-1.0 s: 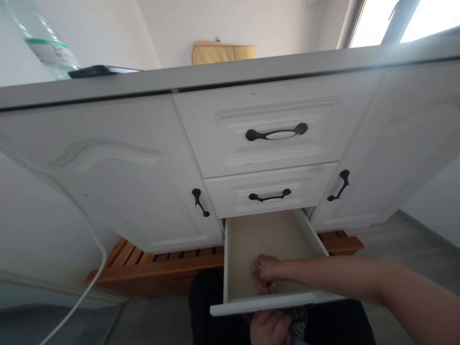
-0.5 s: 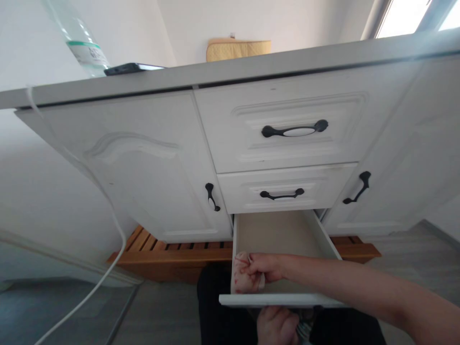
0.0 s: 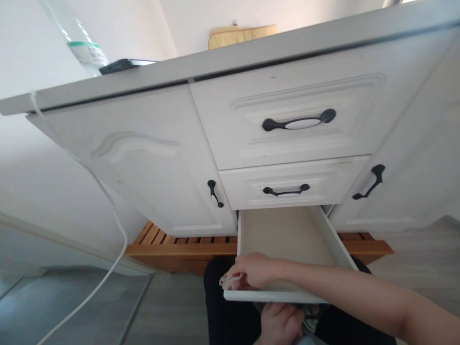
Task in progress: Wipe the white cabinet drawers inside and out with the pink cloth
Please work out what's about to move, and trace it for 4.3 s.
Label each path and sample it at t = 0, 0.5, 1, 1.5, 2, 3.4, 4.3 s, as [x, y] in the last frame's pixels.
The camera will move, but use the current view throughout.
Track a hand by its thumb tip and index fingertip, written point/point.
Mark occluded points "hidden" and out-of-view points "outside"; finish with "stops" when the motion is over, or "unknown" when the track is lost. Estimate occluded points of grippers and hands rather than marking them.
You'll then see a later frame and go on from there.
pink cloth: [233, 281] [228, 282] [311, 280] [392, 278] [331, 211] [333, 231] [248, 229]
white drawer with black handle: [287, 257] [291, 258] [293, 260] [285, 229] [281, 222] stops
left hand: [297, 317]/[301, 315] [301, 322]/[302, 315] [292, 313]/[301, 313] [279, 252]/[287, 247] [259, 255]/[265, 241] [220, 278]/[214, 268] [222, 276]/[216, 264]

